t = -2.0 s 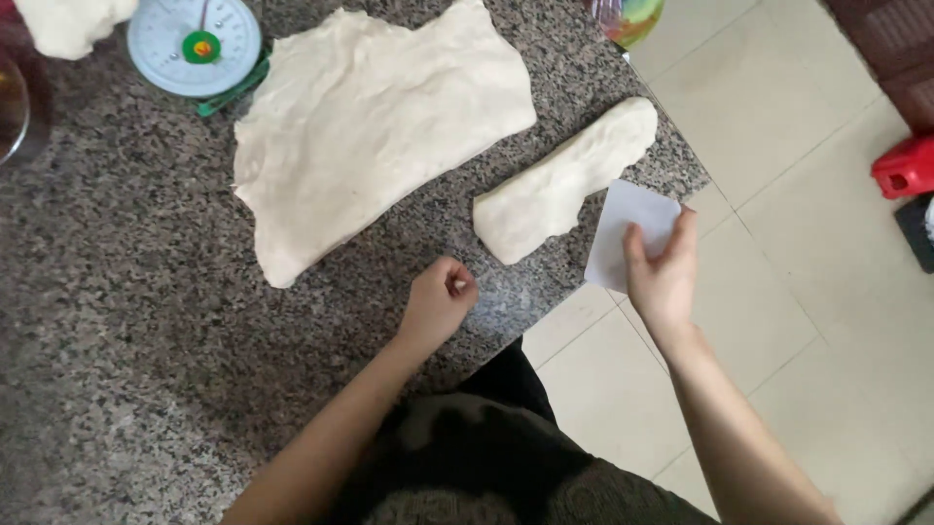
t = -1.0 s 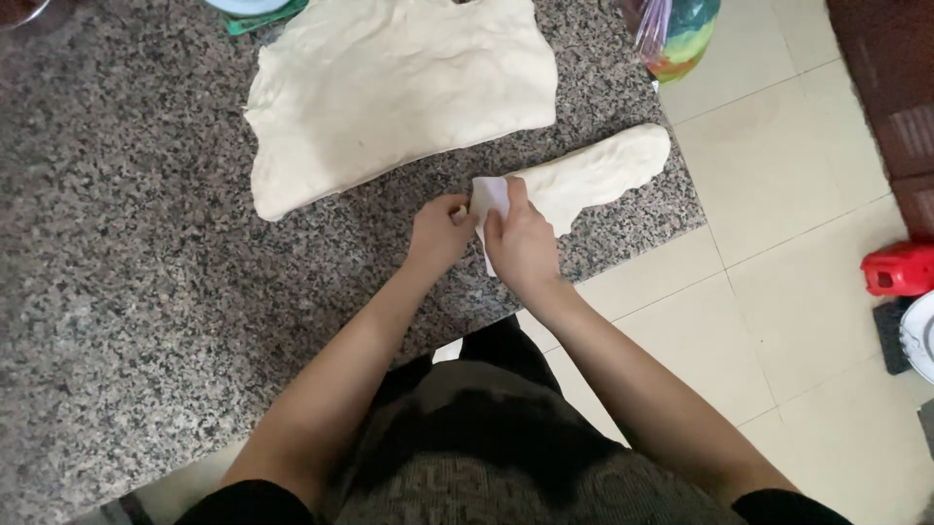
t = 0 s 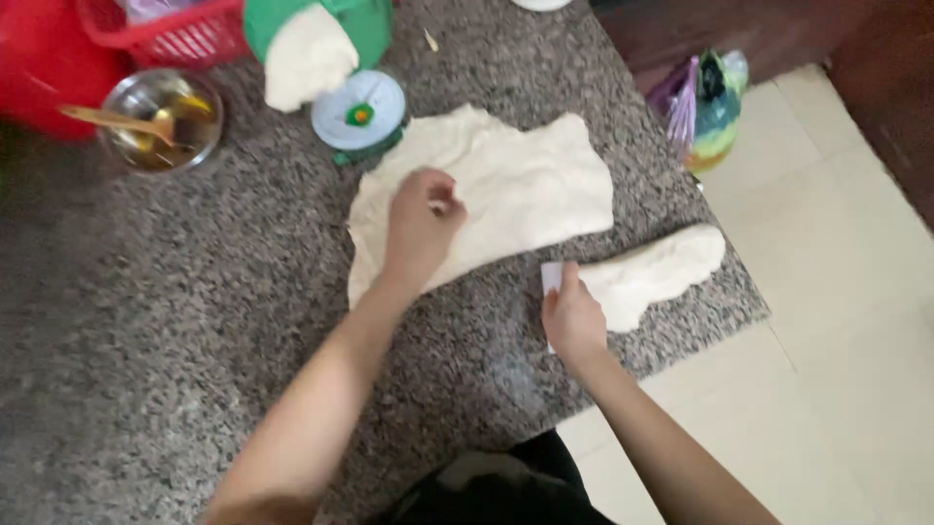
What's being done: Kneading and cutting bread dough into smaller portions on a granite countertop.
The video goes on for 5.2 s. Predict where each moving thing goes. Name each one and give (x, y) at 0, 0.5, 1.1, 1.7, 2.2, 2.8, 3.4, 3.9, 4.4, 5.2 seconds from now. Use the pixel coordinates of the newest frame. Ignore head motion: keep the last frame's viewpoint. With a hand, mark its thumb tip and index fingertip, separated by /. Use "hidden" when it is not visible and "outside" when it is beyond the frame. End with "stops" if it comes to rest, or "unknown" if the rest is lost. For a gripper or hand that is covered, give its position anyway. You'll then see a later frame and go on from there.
white plastic dough scraper: (553, 299) (548, 285) (550, 283) (549, 281) (551, 297) (559, 290) (562, 294) (637, 309) (589, 290) (555, 261)
triangular dough portion: (308, 57) (308, 57) (326, 48) (304, 47) (328, 41) (204, 297) (25, 307) stops
left hand: (463, 204)/(452, 190) (308, 26)/outside (306, 2)/outside outside (363, 46)/(306, 17) (132, 264)/(182, 259) (79, 330)/(11, 355) (545, 345)/(526, 279) (570, 331)/(553, 262) (567, 326)/(549, 266)
right hand: (551, 291)/(571, 263) (547, 293)/(563, 268) (549, 291)/(567, 270) (548, 287)/(567, 262) (546, 288)/(568, 263) (555, 280)/(581, 259) (559, 286)/(588, 264) (636, 299)/(658, 285) (588, 284)/(600, 257) (562, 267)/(558, 247)

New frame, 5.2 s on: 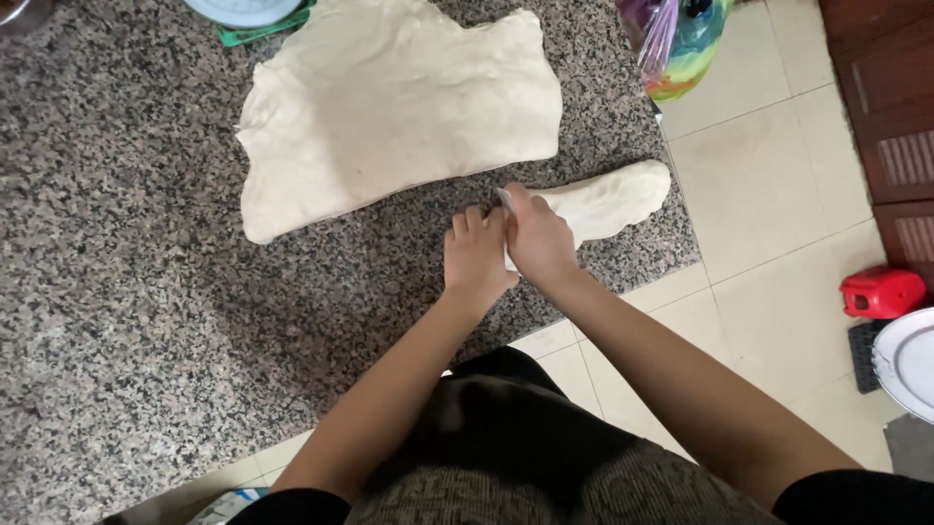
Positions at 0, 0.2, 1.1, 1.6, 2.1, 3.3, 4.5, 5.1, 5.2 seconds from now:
white plastic dough scraper: (506, 207) (509, 194) (522, 221) (514, 226) (591, 229) (683, 207) (568, 220) (702, 200) (704, 204)
long strip of dough: (591, 206) (591, 206) (591, 206) (591, 206) (591, 206) (525, 238) (552, 263) stops
oblong dough portion: hidden (488, 245) outside outside outside stops
small dough scrap: hidden hidden hidden hidden hidden hidden hidden (536, 55) outside
left hand: (510, 278)/(499, 212) (496, 276)/(465, 206) outside outside (459, 166)/(472, 127) (451, 282)/(457, 220) (555, 230)/(531, 175) (536, 72)/(538, 42) outside
right hand: (512, 214)/(511, 191) (516, 207)/(515, 179) (520, 209)/(538, 163) (511, 213)/(532, 168) (590, 215)/(623, 184) (679, 193)/(700, 164) (574, 226)/(581, 192) (706, 185)/(739, 160) (708, 185)/(740, 162)

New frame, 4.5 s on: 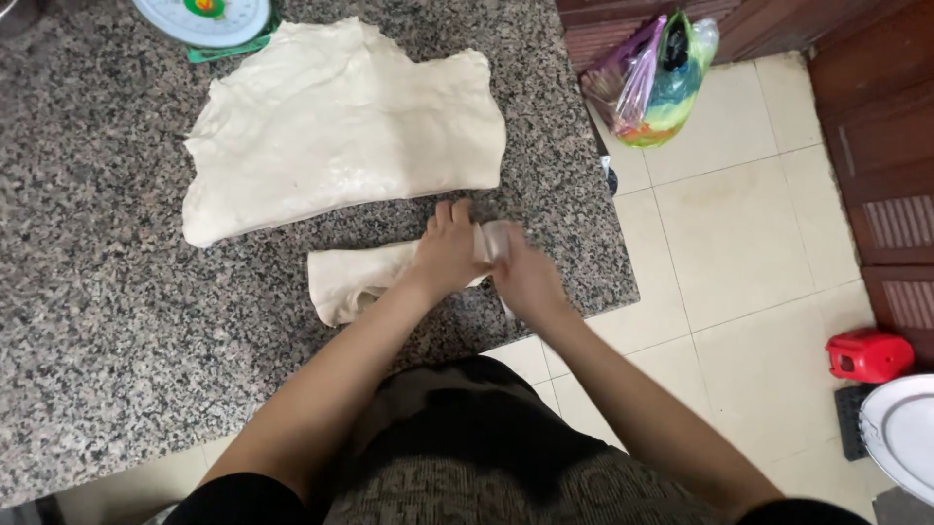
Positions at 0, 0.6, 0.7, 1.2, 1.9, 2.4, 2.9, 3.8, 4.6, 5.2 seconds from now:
white plastic dough scraper: (496, 251) (605, 236) (604, 240) (563, 242) (558, 246) (551, 242) (521, 211) (528, 211) (548, 222) (510, 201)
small dough scrap: hidden (442, 97) outside outside outside (516, 225) (487, 199) outside (488, 170) hidden
left hand: (486, 261)/(464, 207) (444, 112)/(441, 85) (340, 2)/outside outside (346, 33)/outside (515, 236)/(513, 213) (481, 198)/(483, 178) outside (485, 176)/(484, 153) (501, 230)/(504, 222)
right hand: (500, 257)/(509, 225) (607, 222)/(639, 199) (605, 222)/(636, 201) (560, 226)/(590, 205) (556, 232)/(582, 220) (551, 233)/(575, 207) (524, 210)/(542, 181) (526, 226)/(544, 195) (547, 214)/(582, 187) (518, 211)/(528, 194)

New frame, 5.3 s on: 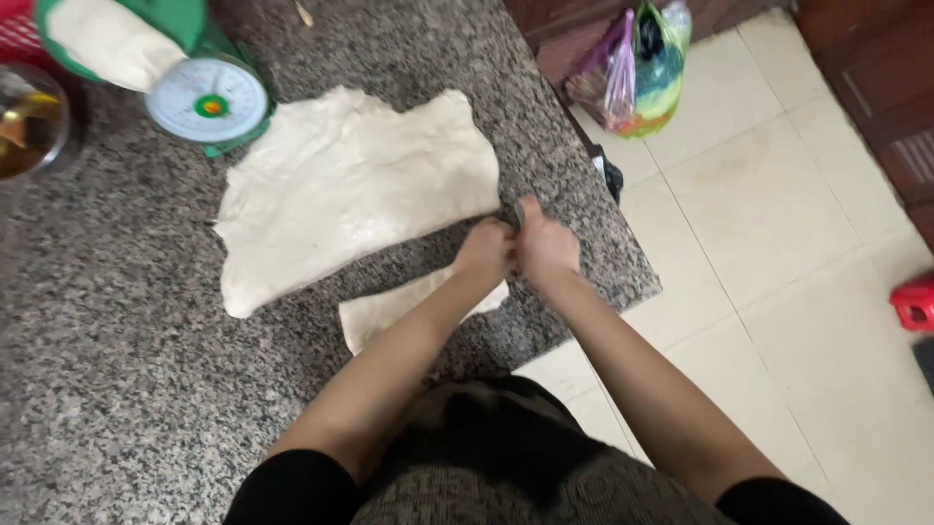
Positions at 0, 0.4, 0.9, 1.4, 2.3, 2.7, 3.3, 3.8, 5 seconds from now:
white plastic dough scraper: (520, 222) (527, 232) (526, 233) (526, 230) (523, 231) (525, 220) (513, 211) (466, 269) (353, 276)
oblong dough portion: (114, 45) (114, 45) (114, 45) (114, 45) (199, 208) outside outside stops
left hand: (506, 244)/(504, 233) (91, 43)/outside (83, 27)/outside (75, 27)/outside (212, 200)/(198, 193) outside (17, 290)/outside (77, 309)/(12, 291) (375, 342)/(349, 287)
right hand: (524, 232)/(528, 210) (525, 238)/(538, 204) (524, 240)/(541, 210) (525, 240)/(541, 209) (518, 230)/(534, 195) (517, 223)/(539, 189) (510, 222)/(528, 187) (460, 262)/(483, 233) (354, 280)/(350, 263)

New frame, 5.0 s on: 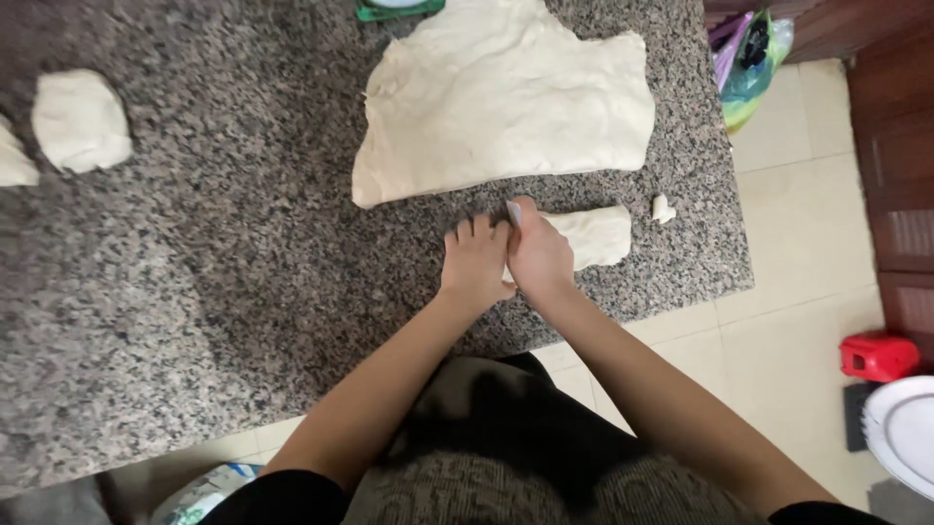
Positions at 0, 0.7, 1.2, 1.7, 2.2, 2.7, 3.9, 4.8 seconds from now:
white plastic dough scraper: (514, 219) (628, 230) (618, 227) (666, 232) (726, 260) (713, 268) (618, 224) (718, 247)
small dough sliver: hidden hidden hidden hidden hidden hidden (604, 235) outside
left hand: (506, 290)/(499, 228) outside outside (581, 68)/(593, 22) (611, 253)/(613, 208) (623, 265)/(610, 198) (609, 263)/(594, 207) outside
right hand: (514, 223)/(515, 205) (632, 210)/(663, 187) (621, 206)/(642, 186) (670, 217)/(695, 205) (732, 243)/(758, 234) (711, 251)/(734, 238) (622, 238)/(634, 212) (722, 231)/(742, 217)

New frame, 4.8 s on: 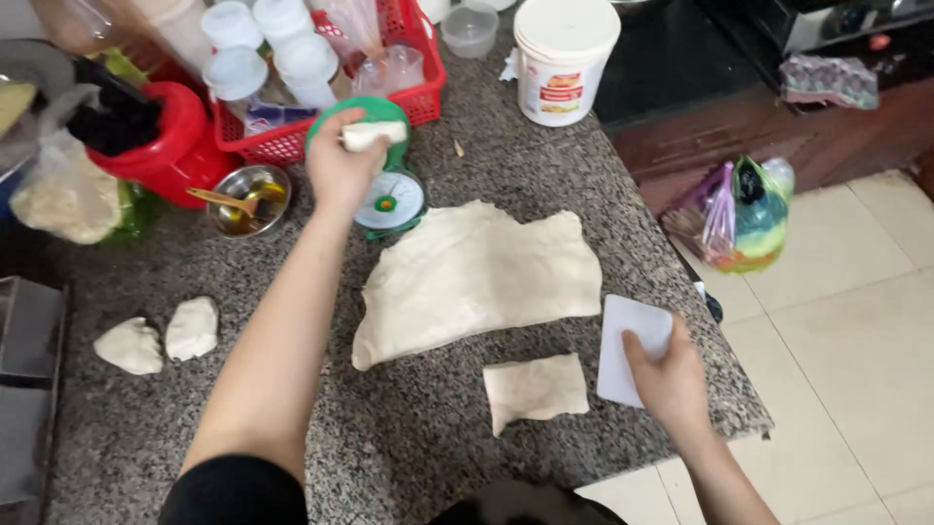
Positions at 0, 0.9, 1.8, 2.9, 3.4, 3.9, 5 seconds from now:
white plastic dough scraper: (633, 350) (613, 344) (619, 348) (546, 339) (512, 349) (528, 360) (499, 332)
folded dough portion: (339, 142) (339, 142) (339, 142) (193, 252) (214, 294) stops
small dough sliver: (374, 134) (329, 122) (258, 85) hidden hidden hidden hidden
left hand: (392, 145)/(371, 118) (369, 163)/(337, 122) (278, 106)/(276, 91) (172, 261)/(190, 252) (239, 288)/(203, 283) (244, 275)/(183, 272) (496, 382)/(493, 332)
right hand: (627, 335)/(648, 319) (607, 329)/(629, 310) (614, 333)/(633, 322) (536, 328)/(556, 309) (503, 338)/(528, 319) (523, 347)/(545, 330) (498, 338)/(501, 323)

